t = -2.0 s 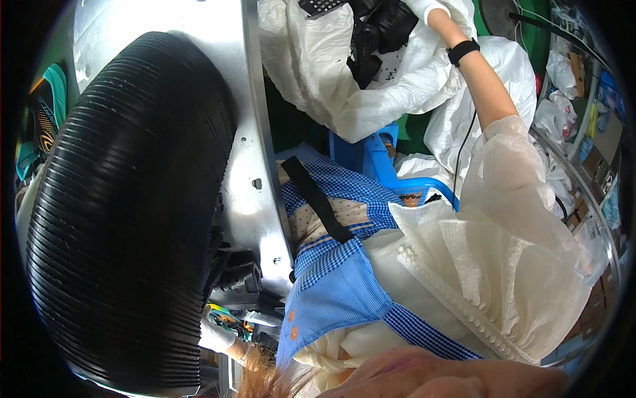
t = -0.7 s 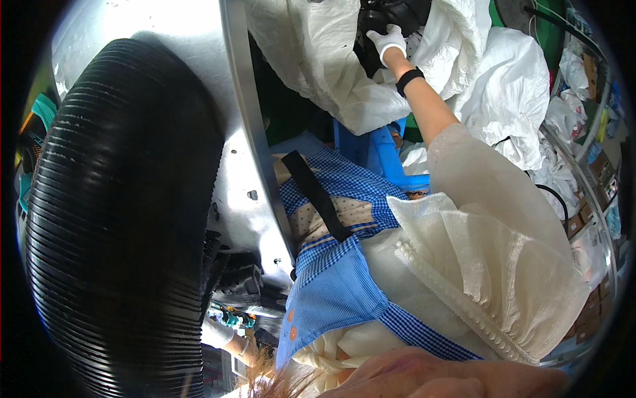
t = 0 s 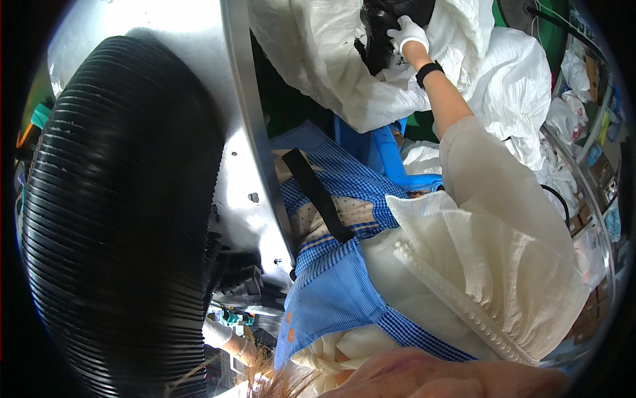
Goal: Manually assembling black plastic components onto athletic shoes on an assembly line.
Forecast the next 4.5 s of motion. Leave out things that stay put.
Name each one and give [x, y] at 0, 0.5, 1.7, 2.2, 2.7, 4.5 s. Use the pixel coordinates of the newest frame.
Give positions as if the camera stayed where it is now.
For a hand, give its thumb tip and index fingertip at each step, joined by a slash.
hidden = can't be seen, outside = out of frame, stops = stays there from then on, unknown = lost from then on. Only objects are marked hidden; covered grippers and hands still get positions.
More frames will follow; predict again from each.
small stack of black plastic inserts: [380, 42] [373, 47] [398, 59] [406, 46] [411, 51] [411, 51]
white woven sack: [363, 80] [363, 80] [363, 80] [363, 80] [359, 73] [346, 70]
left hand: [192, 304]/[196, 300] [187, 308]/[193, 300] [196, 316]/[188, 304] [188, 315]/[187, 304] [184, 303]/[186, 295] [188, 312]/[189, 312]
right hand: [388, 30]/[399, 23] [367, 52]/[382, 49] [412, 59]/[411, 45] [413, 44]/[417, 40] [343, 82]/[338, 77] [332, 69]/[343, 70]

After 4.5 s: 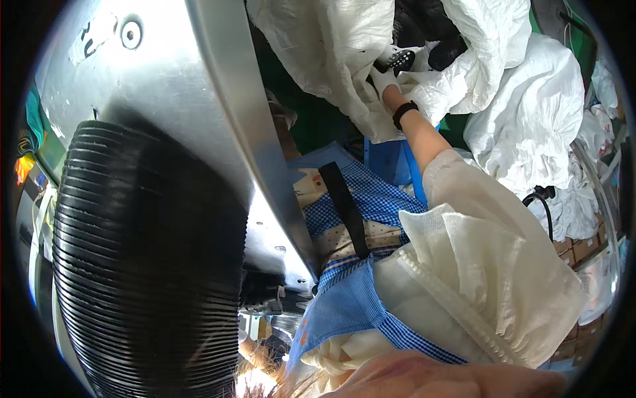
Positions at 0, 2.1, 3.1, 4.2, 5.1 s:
black and teal athletic shoe: hidden [200, 274] [230, 276] [246, 293] [246, 293]
black and teal athletic shoe: hidden [173, 269] [224, 266] [246, 315] [246, 315]
white woven sack: [383, 70] [429, 5] hidden hidden hidden
left hand: [208, 306]/[209, 304] [249, 310]/[241, 302] [239, 269]/[228, 269] [264, 292]/[263, 286] [279, 317]/[277, 314]
right hand: [367, 65]/[378, 66] [459, 27]/[449, 25] [292, 261]/[292, 245] [299, 293]/[291, 296] [290, 316]/[268, 300]

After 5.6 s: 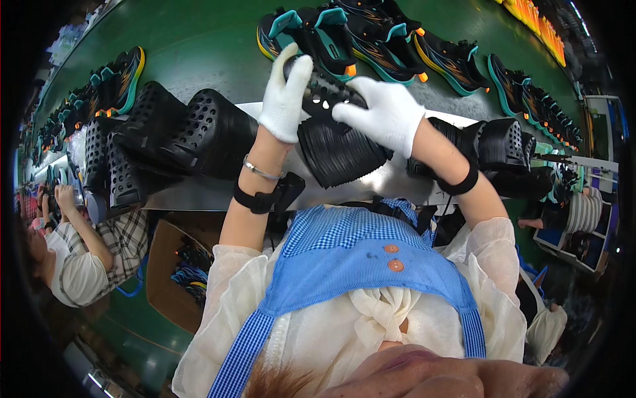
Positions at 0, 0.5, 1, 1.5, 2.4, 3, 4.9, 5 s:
black and teal athletic shoe: [280, 36] [272, 39] [262, 43] [260, 41] [251, 41] [272, 29] [258, 34] [258, 34]
black and teal athletic shoe: [452, 62] [452, 62] [452, 62] [452, 62] [452, 62] [444, 57] [420, 60] [420, 60]
black perforated plastic shoe insert: [326, 95] [289, 44] hidden hidden hidden hidden hidden hidden
left hand: [304, 62]/[294, 48] [312, 72]/[301, 64] [306, 83]/[297, 81] [299, 78]/[286, 74] [290, 77]/[283, 76] [303, 67]/[293, 62] [429, 138]/[416, 140] [428, 137]/[416, 138]
right hand: [339, 106]/[353, 96] [300, 47]/[306, 40] [275, 56]/[274, 54] [270, 53]/[273, 49] [260, 47]/[260, 43] [397, 52]/[395, 47] [428, 158]/[445, 137] [428, 158]/[445, 137]

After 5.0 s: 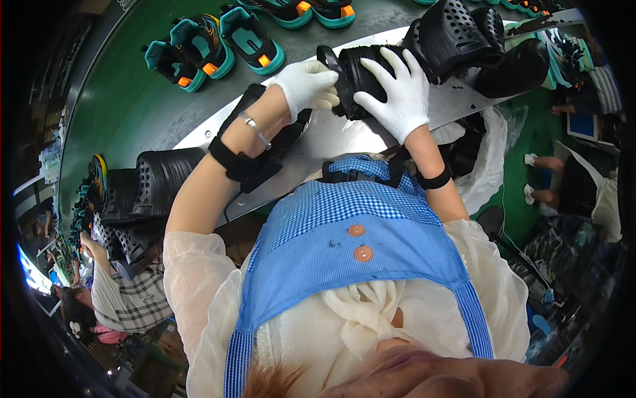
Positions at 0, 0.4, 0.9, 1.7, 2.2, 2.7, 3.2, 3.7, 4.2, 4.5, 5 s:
black and teal athletic shoe: [205, 47] [205, 47] [205, 47] [181, 51] [181, 60] [176, 66] [132, 111] stops
black and teal athletic shoe: [251, 40] [251, 40] [251, 40] [251, 40] [251, 40] [251, 40] [251, 40] [251, 40] [251, 40] [251, 40] [198, 61]
black perforated plastic shoe insert: [331, 76] [314, 68] [209, 73] [187, 53] hidden hidden hidden hidden hidden hidden hidden
black perforated plastic shoe insert: hidden hidden hidden hidden hidden hidden hidden [233, 159] [227, 135] [221, 141] [213, 78]
left hand: [341, 75]/[335, 83] [287, 74]/[290, 79] [195, 72]/[207, 56] [216, 61]/[213, 63] [224, 72]/[220, 71] [212, 72]/[209, 68] [203, 104]/[198, 108] [217, 158]/[222, 158] [185, 134]/[187, 119] [176, 108]/[186, 103] [206, 90]/[202, 82]
right hand: [361, 95]/[368, 63] [331, 99]/[334, 50] [228, 94]/[232, 53] [181, 51]/[202, 38] [191, 58]/[189, 56] [184, 73]/[189, 67] [246, 155]/[229, 142] [247, 161]/[233, 142] [228, 145]/[230, 105] [215, 150]/[227, 118] [214, 80]/[244, 63]

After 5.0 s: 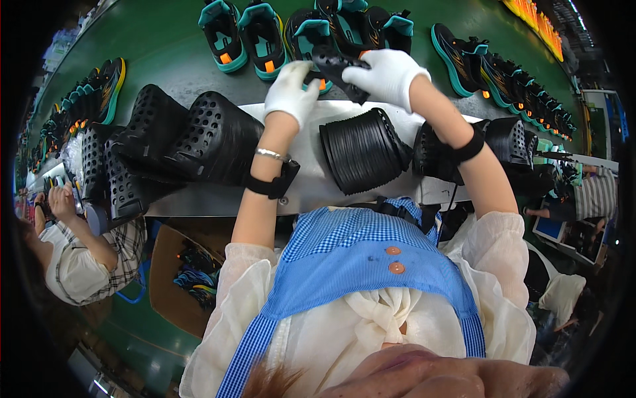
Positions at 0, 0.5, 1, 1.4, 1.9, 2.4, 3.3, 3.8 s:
black and teal athletic shoe: [308, 40] [301, 38] [298, 35] [287, 39] [288, 36] [280, 35] [277, 34] [251, 37]
black and teal athletic shoe: [348, 24] [348, 24] [348, 24] [348, 24] [348, 24] [348, 24] [348, 24] [333, 33]
black and teal athletic shoe: [390, 32] [390, 32] [390, 32] [390, 32] [390, 32] [390, 32] [361, 40] [411, 52]
black perforated plastic shoe insert: [340, 72] [337, 54] hidden hidden hidden hidden hidden hidden
left hand: [312, 74]/[307, 63] [331, 77]/[327, 69] [331, 81]/[319, 78] [319, 82]/[314, 78] [318, 77]/[300, 66] [309, 79]/[297, 73] [291, 66]/[278, 52] [339, 57]/[333, 50]
right hand: [350, 77]/[370, 79] [346, 60]/[365, 59] [309, 42]/[309, 40] [299, 51]/[299, 46] [299, 44]/[306, 40] [293, 47]/[287, 41] [359, 67]/[365, 61] [416, 55]/[418, 53]

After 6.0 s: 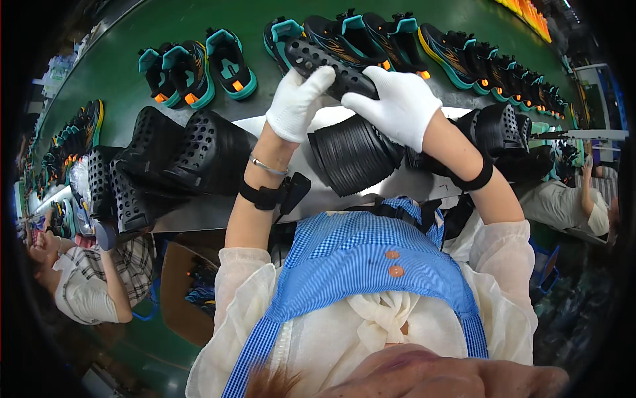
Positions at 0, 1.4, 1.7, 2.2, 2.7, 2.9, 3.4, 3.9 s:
black and teal athletic shoe: [284, 42] [275, 53] [267, 54] [252, 60] stops
black and teal athletic shoe: [343, 42] [343, 42] [343, 42] [343, 42] [343, 42] [343, 42] [343, 42] [296, 40]
black perforated plastic shoe insert: hidden hidden hidden [320, 148] [301, 139] [347, 138] [349, 134] [358, 66]
left hand: [326, 69]/[335, 60] [301, 86]/[292, 85] [285, 79]/[274, 75] [317, 138]/[316, 149] [284, 138]/[284, 141] [319, 126]/[324, 122] [330, 73]/[330, 71] [339, 62]/[328, 52]
right hand: [349, 102]/[370, 91] [276, 62]/[276, 58] [323, 67]/[330, 63] [340, 172]/[333, 158] [337, 169]/[342, 119] [354, 159]/[346, 117] [354, 152]/[357, 124] [374, 81]/[392, 82]

